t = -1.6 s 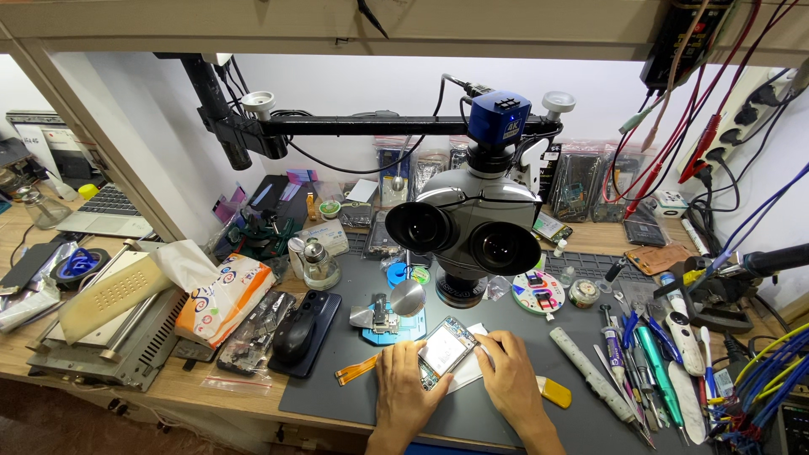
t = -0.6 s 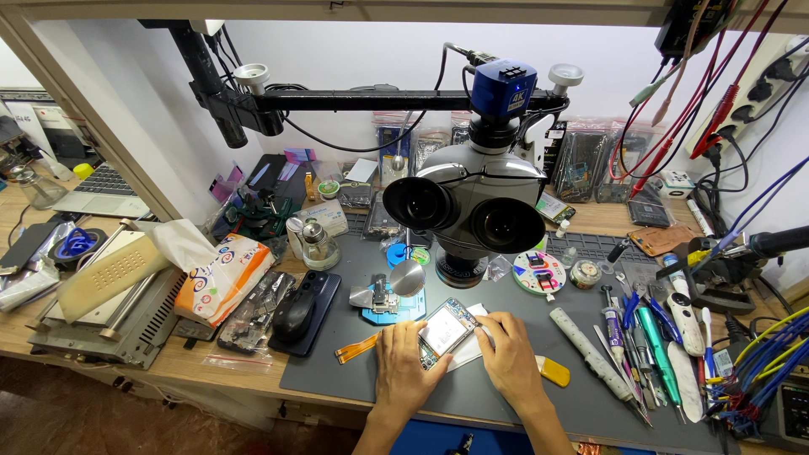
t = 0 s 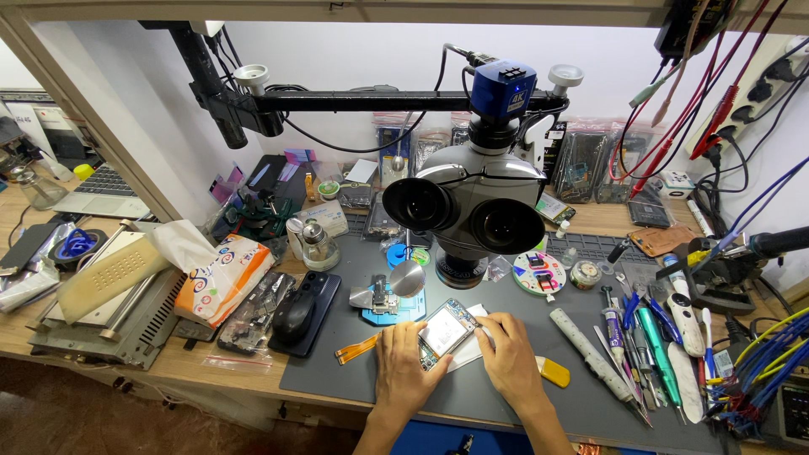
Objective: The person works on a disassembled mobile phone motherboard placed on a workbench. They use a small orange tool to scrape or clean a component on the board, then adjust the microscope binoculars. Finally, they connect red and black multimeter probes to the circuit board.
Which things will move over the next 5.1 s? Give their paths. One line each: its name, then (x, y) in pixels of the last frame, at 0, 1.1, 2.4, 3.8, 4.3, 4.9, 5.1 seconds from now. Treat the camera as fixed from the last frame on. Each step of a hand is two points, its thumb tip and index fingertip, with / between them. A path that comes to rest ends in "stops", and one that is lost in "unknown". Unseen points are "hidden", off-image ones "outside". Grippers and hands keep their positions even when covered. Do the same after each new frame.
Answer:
right hand: (479, 333)/(478, 317) (492, 315)/(492, 298) (535, 192)/(527, 195) (498, 147)/(505, 132) (501, 146)/(497, 126) (502, 145)/(502, 134) (501, 144)/(503, 133)

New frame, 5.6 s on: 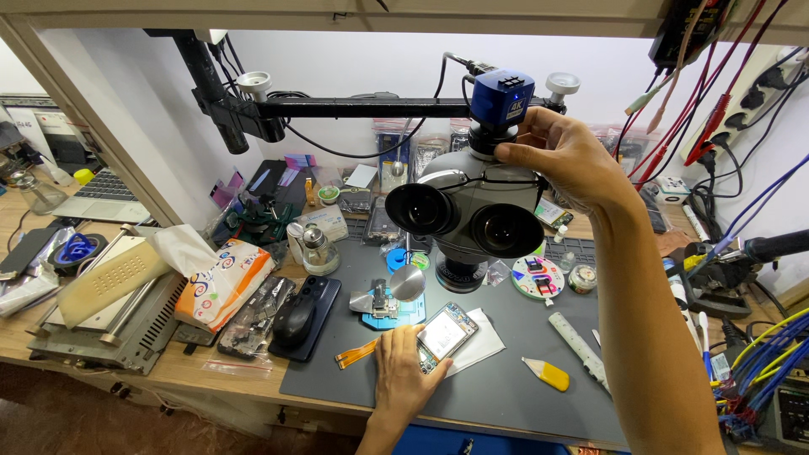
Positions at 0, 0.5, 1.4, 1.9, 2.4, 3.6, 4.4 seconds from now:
right hand: (498, 153)/(502, 137) (499, 152)/(502, 135) (566, 146)/(550, 138) (490, 342)/(489, 323) (488, 345)/(484, 328) stops

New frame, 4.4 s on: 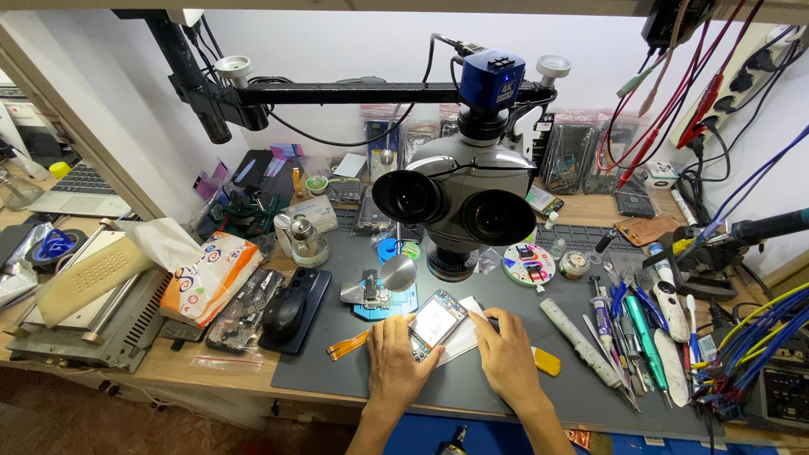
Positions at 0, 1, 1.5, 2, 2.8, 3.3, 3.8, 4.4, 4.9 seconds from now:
disassembled smartphone: (434, 322) (434, 321) (455, 334) (462, 324) (447, 338) (443, 332) (437, 322) stops
left hand: (441, 348)/(414, 318) (441, 348)/(415, 319) (446, 360)/(426, 309) (435, 343)/(414, 347) (453, 337)/(426, 319) (453, 362)/(424, 312) (442, 349)/(419, 312) (442, 345)/(420, 308) (448, 348)/(422, 311)
right hand: (479, 333)/(473, 310) (476, 330)/(473, 303) (465, 338)/(485, 298) (481, 346)/(506, 306) (460, 392)/(471, 359) (479, 345)/(479, 328) (474, 340)/(476, 314) stops

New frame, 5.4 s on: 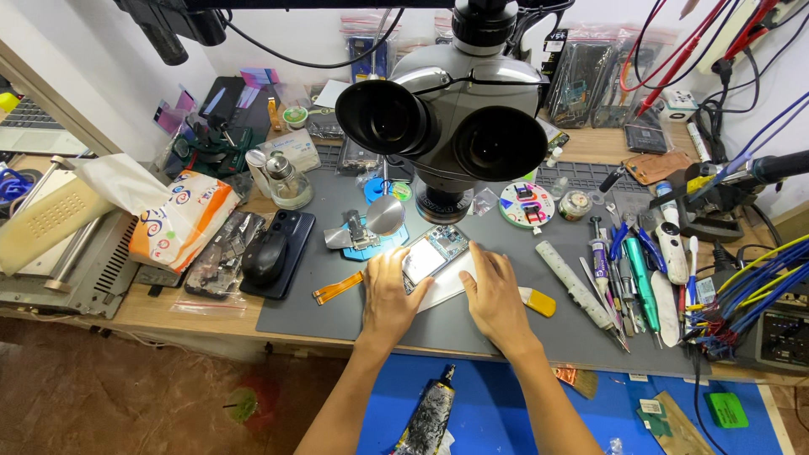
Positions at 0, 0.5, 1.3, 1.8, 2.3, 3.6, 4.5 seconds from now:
right hand: (463, 273)/(471, 244) (461, 274)/(470, 242) (459, 273)/(469, 239) (455, 273)/(466, 237) (455, 269)/(465, 235) (452, 274)/(460, 244) (448, 277)/(454, 246)

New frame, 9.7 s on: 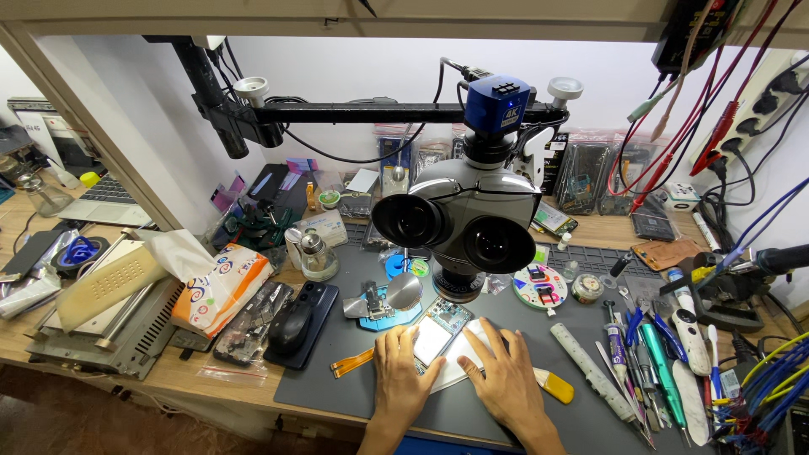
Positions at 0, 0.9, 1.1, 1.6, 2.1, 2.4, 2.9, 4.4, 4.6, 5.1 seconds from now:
disassembled smartphone: (435, 335) (441, 338) (466, 350) (436, 371) (441, 368) (449, 354) (460, 349) (478, 368) (490, 381) (486, 378)
small yellow bottle with pointed nozzle: (555, 385) (555, 385) (555, 385) (555, 385) hidden hidden hidden (555, 384) (573, 384) (576, 383)
left hand: (441, 359)/(417, 329) (450, 367)/(422, 332) (447, 368)/(446, 344) (404, 358)/(411, 344) (413, 363)/(414, 348) (413, 360)/(415, 343) (465, 378)/(442, 330) (467, 402)/(470, 345) (478, 413)/(485, 358) (474, 404)/(477, 355)
right hand: (460, 361)/(465, 329) (464, 357)/(471, 330) (466, 350)/(484, 327) (448, 403)/(441, 348) (472, 389)/(451, 340) (466, 368)/(464, 312) (501, 361)/(507, 358) (547, 390)/(558, 371) (569, 388)/(579, 376) (527, 394)/(531, 395)

